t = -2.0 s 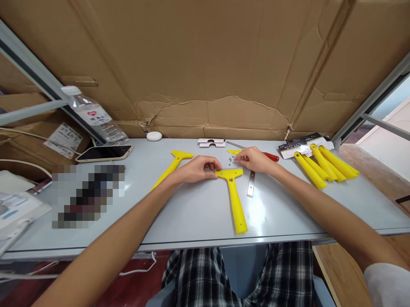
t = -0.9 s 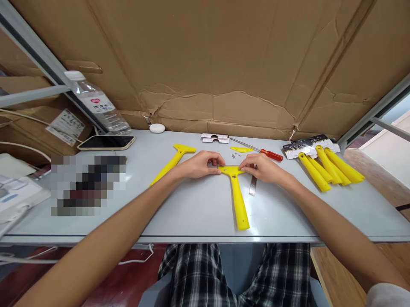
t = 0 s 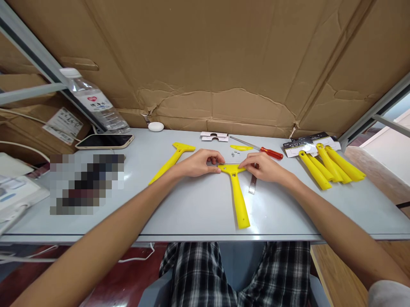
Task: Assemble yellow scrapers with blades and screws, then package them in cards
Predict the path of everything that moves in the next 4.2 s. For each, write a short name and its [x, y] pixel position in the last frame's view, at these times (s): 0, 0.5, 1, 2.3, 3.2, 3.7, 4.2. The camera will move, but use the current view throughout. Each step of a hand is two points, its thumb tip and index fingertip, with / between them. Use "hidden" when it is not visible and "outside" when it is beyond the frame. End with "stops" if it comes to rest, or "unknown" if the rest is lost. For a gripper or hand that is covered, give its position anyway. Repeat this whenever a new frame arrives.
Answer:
yellow scraper: [238, 193] [236, 189] [235, 188] [229, 195] [232, 175] [222, 169] [218, 170]
left hand: [222, 171]/[223, 165] [221, 168]/[222, 162] [220, 168]/[223, 162] [236, 181]/[240, 168] [234, 179]/[240, 173] [230, 159]/[233, 146] [223, 160]/[225, 149]
right hand: [248, 166]/[238, 169] [261, 154]/[254, 155] [258, 159]/[252, 159] [250, 156]/[244, 155] [252, 157]/[246, 155] [250, 156]/[247, 156] [245, 153]/[241, 156]

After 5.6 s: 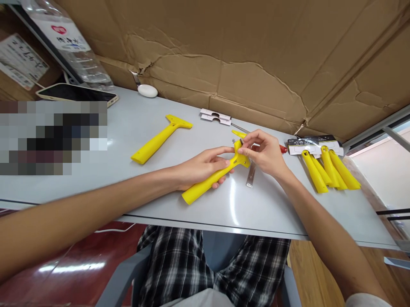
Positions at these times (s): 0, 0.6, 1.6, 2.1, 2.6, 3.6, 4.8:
yellow scraper: [217, 177] [216, 175] [214, 175] [214, 165] stops
red-handled screwdriver: [282, 148] [282, 148] [282, 148] [266, 141] [266, 142] [290, 128] [288, 128]
left hand: [233, 161]/[237, 151] [232, 161]/[236, 151] [234, 161]/[238, 151] [223, 153]/[229, 143] stops
right hand: [236, 150]/[242, 143] [237, 154]/[245, 148] [234, 150]/[241, 145] [267, 138]/[270, 139] [275, 149]/[274, 143] [312, 113]/[316, 119] [310, 116]/[314, 121]

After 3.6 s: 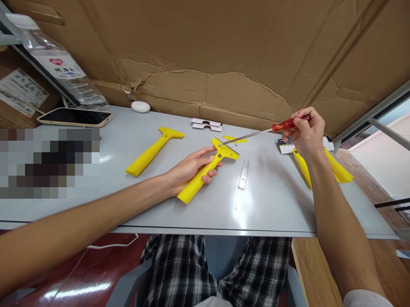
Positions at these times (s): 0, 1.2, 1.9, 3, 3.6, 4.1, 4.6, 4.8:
red-handled screwdriver: [274, 129] [272, 129] [266, 121] [253, 118] [257, 116] stops
right hand: [291, 114]/[298, 118] [290, 116]/[296, 120] [283, 111]/[293, 107] [261, 123]/[270, 98] [267, 122]/[270, 83] [265, 117]/[268, 97] [266, 115]/[268, 94] [268, 114]/[269, 92]

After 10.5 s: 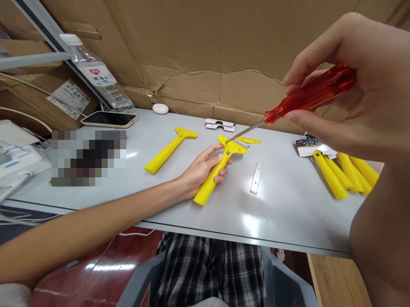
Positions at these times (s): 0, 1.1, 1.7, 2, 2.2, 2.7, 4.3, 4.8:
red-handled screwdriver: [271, 117] [273, 118] [270, 118] [271, 118] [270, 120] [270, 121] hidden [292, 120]
left hand: [225, 155]/[226, 147] [225, 155]/[225, 148] [225, 155]/[225, 148] [223, 156]/[225, 148] [223, 156]/[225, 148] [224, 156]/[225, 148] [227, 156]/[226, 149] [232, 158]/[229, 158]
right hand: [289, 119]/[287, 81] [278, 114]/[292, 92] [282, 117]/[291, 86] [279, 112]/[294, 94] [279, 122]/[289, 96] [277, 121]/[288, 99] unknown

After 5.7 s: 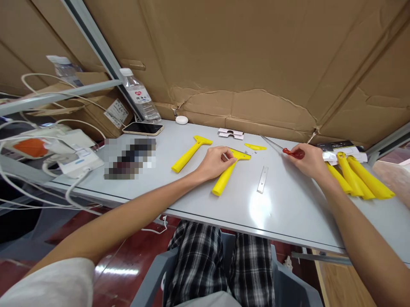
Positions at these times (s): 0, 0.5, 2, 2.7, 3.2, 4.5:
yellow scraper: [227, 171] [234, 173] [240, 177] stops
metal scraper blade: [263, 179] [263, 179] [277, 164] hidden hidden hidden
black and white packaging card: [231, 135] [231, 135] [231, 135] [231, 135] [231, 135] [240, 144]
left hand: [236, 160]/[232, 161] [241, 160]/[237, 162] [226, 177]/[228, 165] [226, 176]/[226, 163] [226, 142]/[224, 134] [237, 147]/[233, 142]
right hand: [288, 155]/[292, 155] [281, 158]/[281, 157] [249, 183]/[250, 166] [249, 183]/[250, 167] [248, 183]/[250, 167] [258, 171]/[257, 158]

